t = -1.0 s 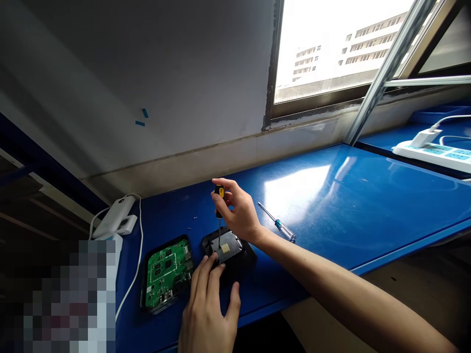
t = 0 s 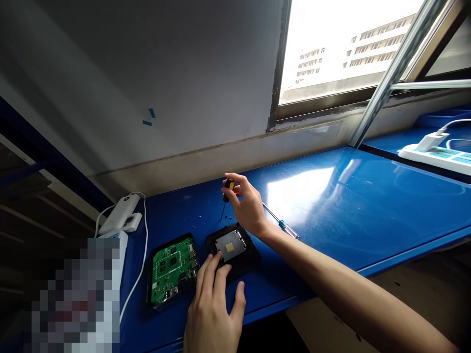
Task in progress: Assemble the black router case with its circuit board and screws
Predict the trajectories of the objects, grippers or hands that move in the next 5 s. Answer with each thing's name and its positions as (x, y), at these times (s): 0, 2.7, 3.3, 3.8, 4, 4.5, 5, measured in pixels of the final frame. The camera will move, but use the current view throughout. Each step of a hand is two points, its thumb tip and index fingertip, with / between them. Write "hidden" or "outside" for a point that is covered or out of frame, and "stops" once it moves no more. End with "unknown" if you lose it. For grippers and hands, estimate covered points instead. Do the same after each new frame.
black and yellow screwdriver: (227, 195) (264, 219) stops
square metal plate with yellow pad: (230, 245) (243, 244) (249, 250) (243, 253) (243, 253) (242, 248) (244, 245)
left hand: (233, 281)/(231, 266) (234, 271)/(215, 247) (237, 268)/(242, 233) (230, 266)/(237, 236) (229, 267)/(236, 234) (228, 259)/(235, 231) (242, 257)/(235, 227)
right hand: (225, 188)/(224, 177) (256, 257)/(242, 226) (260, 265)/(246, 231) (260, 272)/(244, 232) (262, 271)/(246, 231) (252, 264)/(239, 230) (249, 272)/(234, 219)

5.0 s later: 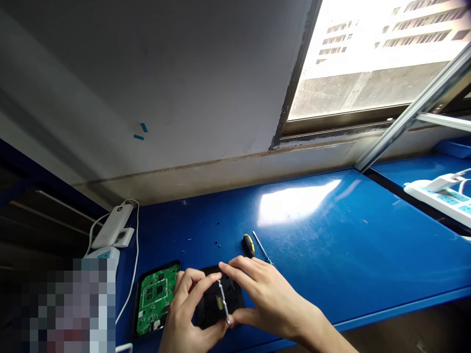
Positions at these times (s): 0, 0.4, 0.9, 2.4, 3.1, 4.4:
square metal plate with yellow pad: (224, 301) (218, 302) (220, 300) (222, 302) (218, 292) (219, 291)
left hand: (222, 306)/(219, 277) (226, 326)/(214, 281) (213, 315)/(211, 283) (217, 314)/(209, 284) (205, 301)/(210, 278) (211, 302)/(215, 277)
right hand: (225, 331)/(219, 268) (226, 324)/(216, 281) (233, 319)/(224, 278) (227, 322)/(219, 281) (226, 308)/(219, 278) (241, 258)/(239, 246)

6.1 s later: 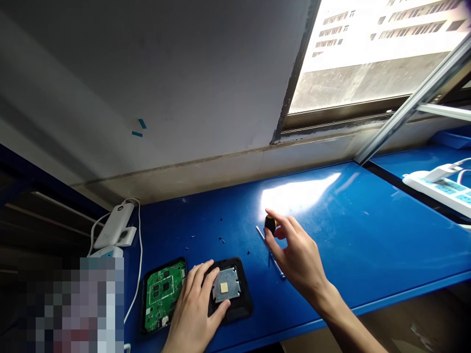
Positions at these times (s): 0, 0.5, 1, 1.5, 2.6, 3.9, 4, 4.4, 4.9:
black and yellow screwdriver: (270, 231) (261, 234) (254, 240) (249, 238) (254, 238) (249, 240) stops
small black screw: (249, 253) (248, 253) (241, 265) (234, 271) stops
left hand: (219, 295)/(219, 269) (218, 296)/(219, 270) (222, 294)/(219, 269) (230, 291)/(227, 273) (233, 290)/(233, 270) (233, 291)/(230, 267) stops
right hand: (267, 229)/(267, 211) (266, 230)/(267, 211) (261, 232)/(263, 213) (255, 229)/(257, 215) (260, 229)/(262, 215) (256, 231)/(257, 216) stops

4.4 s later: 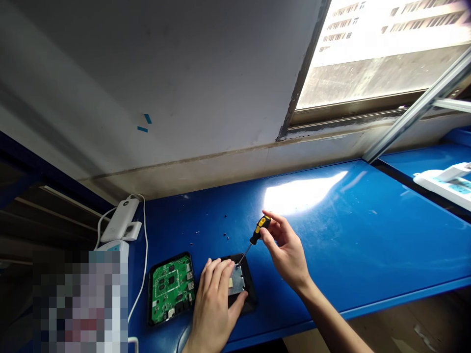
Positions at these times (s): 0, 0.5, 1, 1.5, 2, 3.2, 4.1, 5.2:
right hand: (263, 229)/(262, 213) (264, 229)/(263, 213) (264, 230)/(263, 214) (267, 231)/(266, 215) (266, 233)/(266, 215) (268, 232)/(269, 216) (271, 236)/(271, 219) (274, 233)/(275, 218)

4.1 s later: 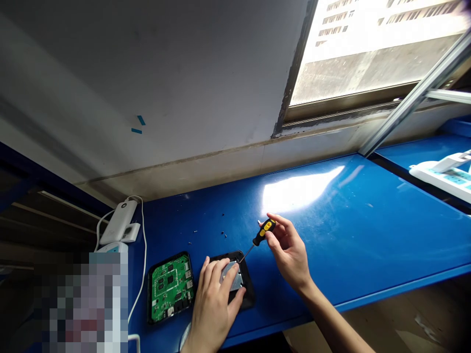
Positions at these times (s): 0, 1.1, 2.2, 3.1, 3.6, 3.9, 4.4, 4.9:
black and yellow screwdriver: (259, 237) (261, 236) (239, 246) (232, 252) (227, 256) (235, 254) (237, 253) (230, 256)
right hand: (267, 232)/(267, 215) (270, 230)/(271, 214) (235, 249)/(227, 235) (235, 246)/(222, 232) (236, 252)/(216, 234) (221, 255)/(223, 242) (228, 249)/(225, 237) (233, 251)/(220, 232)

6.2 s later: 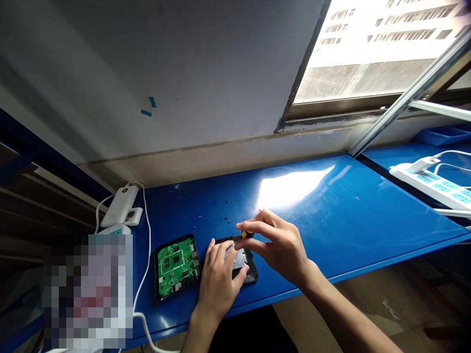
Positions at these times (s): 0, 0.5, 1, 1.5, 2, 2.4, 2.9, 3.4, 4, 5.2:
black and yellow screwdriver: (246, 234) (248, 230) (250, 230) (252, 230) (249, 226) (248, 235) (250, 207) (244, 204) (264, 215) (283, 241)
small black screw: (229, 222) (229, 222) (229, 222) (229, 222) (229, 222) (229, 222) (229, 222) (226, 219) (236, 223) (249, 260)
left hand: (241, 263)/(241, 248) (239, 262)/(241, 247) (239, 262)/(241, 248) (239, 262)/(241, 248) (239, 263)/(240, 248) (238, 262)/(241, 249) (239, 262)/(242, 245) (238, 262)/(242, 247) (240, 265)/(240, 248) (242, 268)/(244, 264)
right hand: (238, 236)/(236, 227) (247, 233)/(238, 224) (248, 232)/(239, 215) (254, 233)/(242, 214) (244, 230)/(238, 222) (241, 237)/(237, 221) (253, 205)/(254, 196) (244, 201)/(245, 194) (272, 213)/(273, 203) (296, 230)/(290, 225)

